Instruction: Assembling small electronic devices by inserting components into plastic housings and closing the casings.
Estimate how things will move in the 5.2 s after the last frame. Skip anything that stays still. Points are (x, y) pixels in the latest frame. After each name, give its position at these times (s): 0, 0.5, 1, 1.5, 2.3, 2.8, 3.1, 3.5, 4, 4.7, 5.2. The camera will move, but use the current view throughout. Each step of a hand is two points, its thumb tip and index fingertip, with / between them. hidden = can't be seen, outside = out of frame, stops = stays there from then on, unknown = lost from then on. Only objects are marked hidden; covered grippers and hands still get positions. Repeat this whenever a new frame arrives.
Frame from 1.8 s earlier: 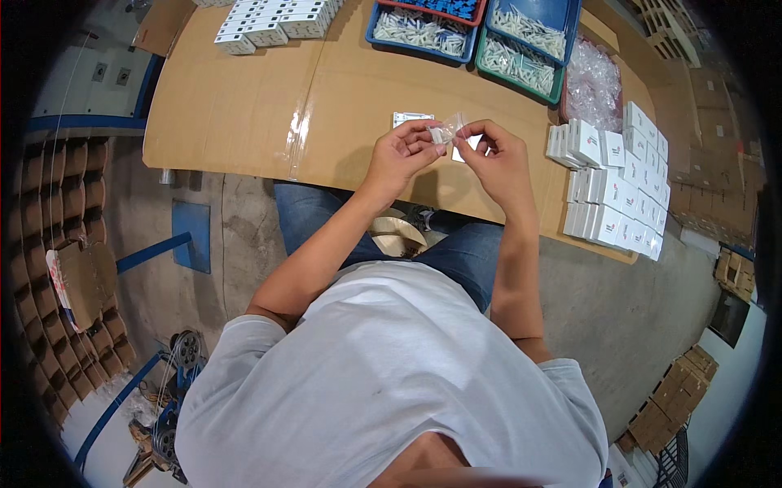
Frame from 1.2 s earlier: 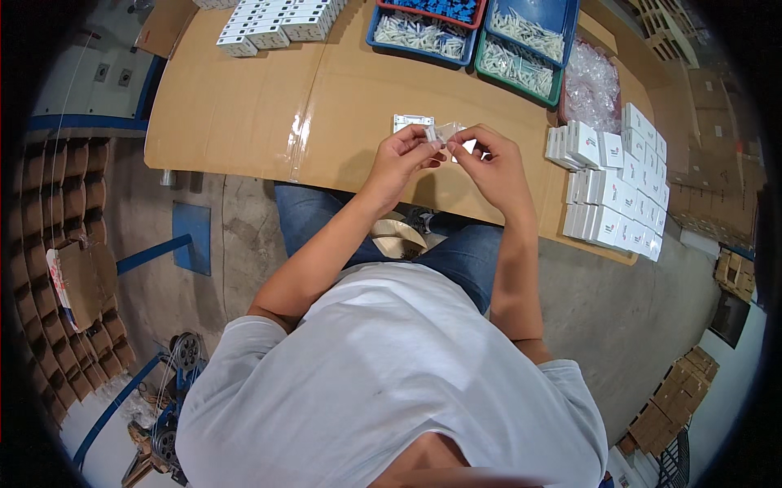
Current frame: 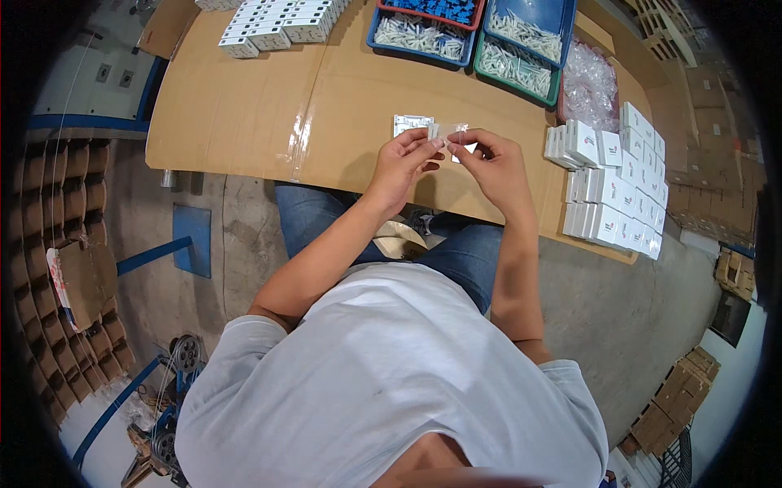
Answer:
small clear plastic bag of parts: (441, 137) (445, 136) (440, 134) (438, 137) (439, 136) (432, 146) (437, 146) (426, 147) (396, 158) (388, 158) (419, 143)
left hand: (434, 141)/(434, 132) (435, 144)/(434, 137) (432, 139)/(429, 133) (433, 141)/(430, 135) (432, 141)/(436, 134) (449, 159)/(442, 121) (451, 159)/(445, 124) (438, 156)/(428, 130) (408, 164)/(399, 142) (401, 164)/(391, 143) (433, 155)/(423, 125)
right hand: (454, 149)/(451, 142) (452, 149)/(456, 144) (451, 146)/(452, 137) (449, 148)/(454, 142) (453, 142)/(455, 138) (447, 151)/(447, 147) (457, 146)/(454, 143) (446, 144)/(440, 141) (434, 47)/(441, 49) (447, 51)/(451, 51) (484, 116)/(482, 111)

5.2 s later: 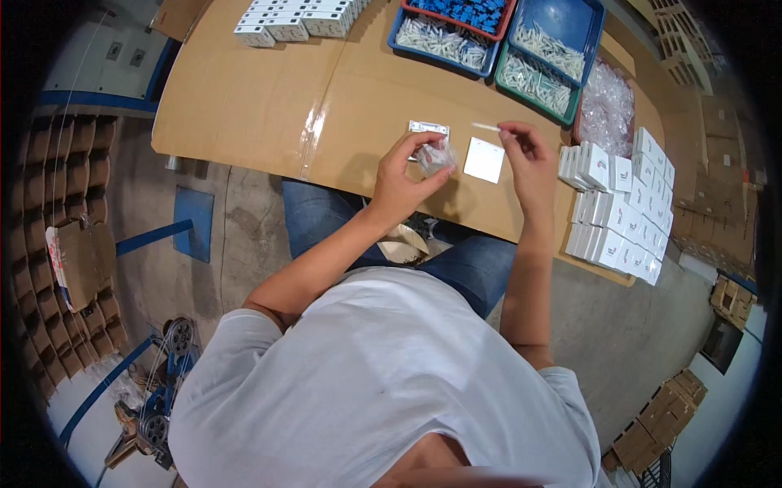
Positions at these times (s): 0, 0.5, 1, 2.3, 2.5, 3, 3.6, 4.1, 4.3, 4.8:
small clear plastic bag of parts: (435, 155) (452, 167) (451, 168) (451, 162) (452, 162) (454, 162) (455, 163) (459, 165) stops
small white tube: (485, 127) (470, 163) hidden hidden hidden hidden hidden hidden hidden hidden
left hand: (448, 169)/(440, 137) (465, 181)/(461, 147) (463, 183)/(462, 151) (445, 149)/(451, 140) (445, 148)/(449, 138) (444, 148)/(448, 139) (447, 152)/(449, 142) (451, 159)/(454, 146) stops
right hand: (502, 134)/(501, 128) (488, 170)/(491, 166) (471, 168)/(471, 162) (476, 161)/(475, 149) (473, 161)/(471, 152) stops

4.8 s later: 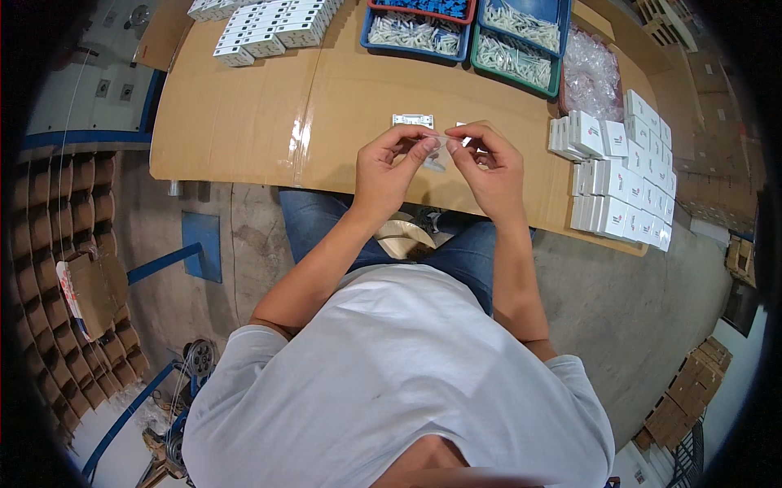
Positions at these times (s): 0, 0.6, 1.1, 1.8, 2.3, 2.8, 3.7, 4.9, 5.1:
small clear plastic bag of parts: (436, 152) (437, 155) (437, 157) (441, 153) (441, 153) (439, 151) (436, 156) (412, 136) (413, 139)
left hand: (430, 144)/(432, 135) (434, 145)/(434, 138) (435, 144)/(433, 139) (438, 145)/(439, 141) (434, 140)/(438, 139) (429, 141)/(427, 137) (412, 132)/(430, 138) (404, 143)/(405, 131) (405, 147)/(404, 135)
right hand: (450, 145)/(450, 138) (449, 147)/(451, 145) (445, 148)/(448, 146) (449, 145)/(451, 143) (452, 142)/(452, 141) (447, 150)/(443, 142) (458, 152)/(449, 144) (423, 136)/(422, 131) (424, 140)/(422, 133)

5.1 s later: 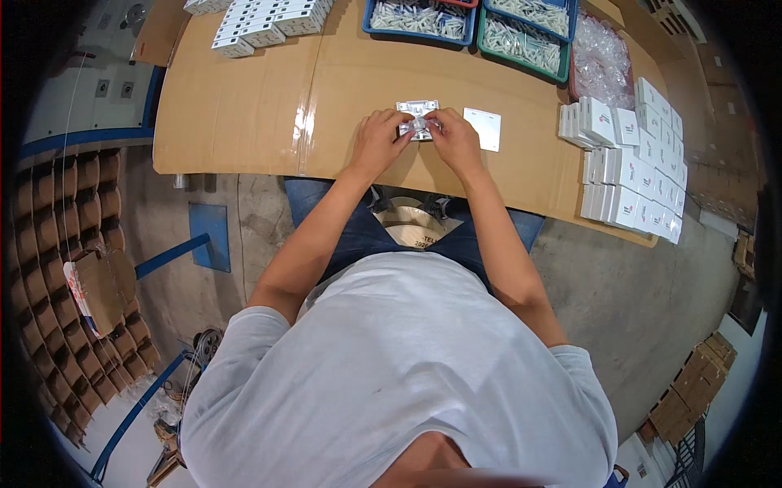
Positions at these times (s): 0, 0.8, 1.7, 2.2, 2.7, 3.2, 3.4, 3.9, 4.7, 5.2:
left hand: (411, 133)/(410, 121) (411, 130)/(407, 122) (409, 142)/(407, 129) (412, 149)/(409, 132) (411, 148)/(410, 129) (413, 149)/(409, 132) (414, 148)/(409, 132) (417, 151)/(398, 112) stops
right hand: (430, 126)/(428, 119) (431, 126)/(430, 120) (429, 133)/(427, 129) (430, 139)/(429, 134) (421, 144)/(422, 129) (430, 147)/(429, 135) (433, 145)/(432, 132) (447, 138)/(448, 127) (471, 8)/(473, 3) outside

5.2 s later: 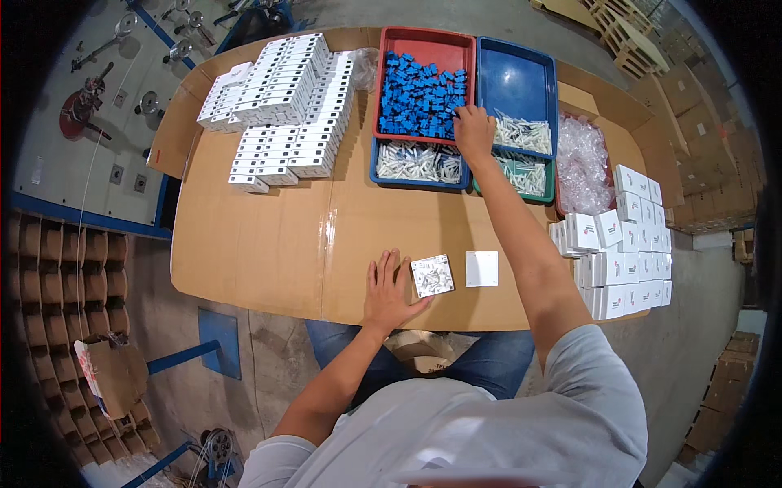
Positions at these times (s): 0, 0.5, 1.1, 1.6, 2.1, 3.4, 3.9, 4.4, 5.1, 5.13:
blue plastic connector: hidden (458, 142) (453, 217) (449, 246) (455, 250) (465, 258) (430, 261) (421, 263) stops
right hand: (456, 120)/(457, 112) (457, 145)/(461, 139) (463, 234)/(452, 191) (469, 253)/(435, 230) (480, 253)/(448, 231) (484, 259)/(454, 244) (434, 269)/(433, 251) (425, 270)/(422, 256) stops

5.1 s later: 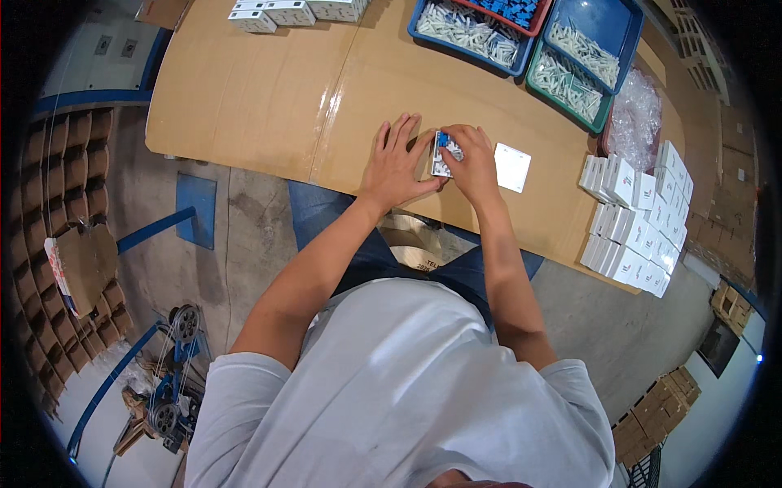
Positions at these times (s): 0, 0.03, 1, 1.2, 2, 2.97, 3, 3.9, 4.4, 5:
small clear plastic bag of parts: (448, 154) (448, 154) (448, 154) (448, 154) (454, 161) (467, 190) (468, 191) (470, 195) (475, 198) (482, 202)
white square housing base: (446, 154) (446, 154) (446, 154) (446, 154) (453, 158) (468, 185) (468, 187) (468, 190) (467, 183) (483, 197)
white square cover: (511, 167) (511, 167) (513, 173) (515, 175) (550, 199) (578, 230) (577, 232) (534, 280) (544, 264) (554, 247)
blue plastic connector: (442, 139) (442, 140) (440, 137) (440, 137) (434, 144) (460, 159) (461, 161) (478, 163) (481, 165) (493, 167)
left hand: (443, 178)/(433, 131) (443, 178)/(433, 131) (445, 180)/(431, 128) (445, 181)/(433, 124) (439, 179)/(437, 134) (446, 160)/(477, 148) (445, 160)/(477, 148) (460, 160)/(493, 167) (466, 166)/(486, 167) (456, 165)/(498, 171)
right hand: (445, 148)/(446, 131) (445, 148)/(445, 131) (500, 166)/(525, 156) (494, 175)/(523, 172) (527, 177)/(525, 169) (556, 190)/(543, 174) (556, 190)/(542, 173) (478, 217)/(524, 166) unknown

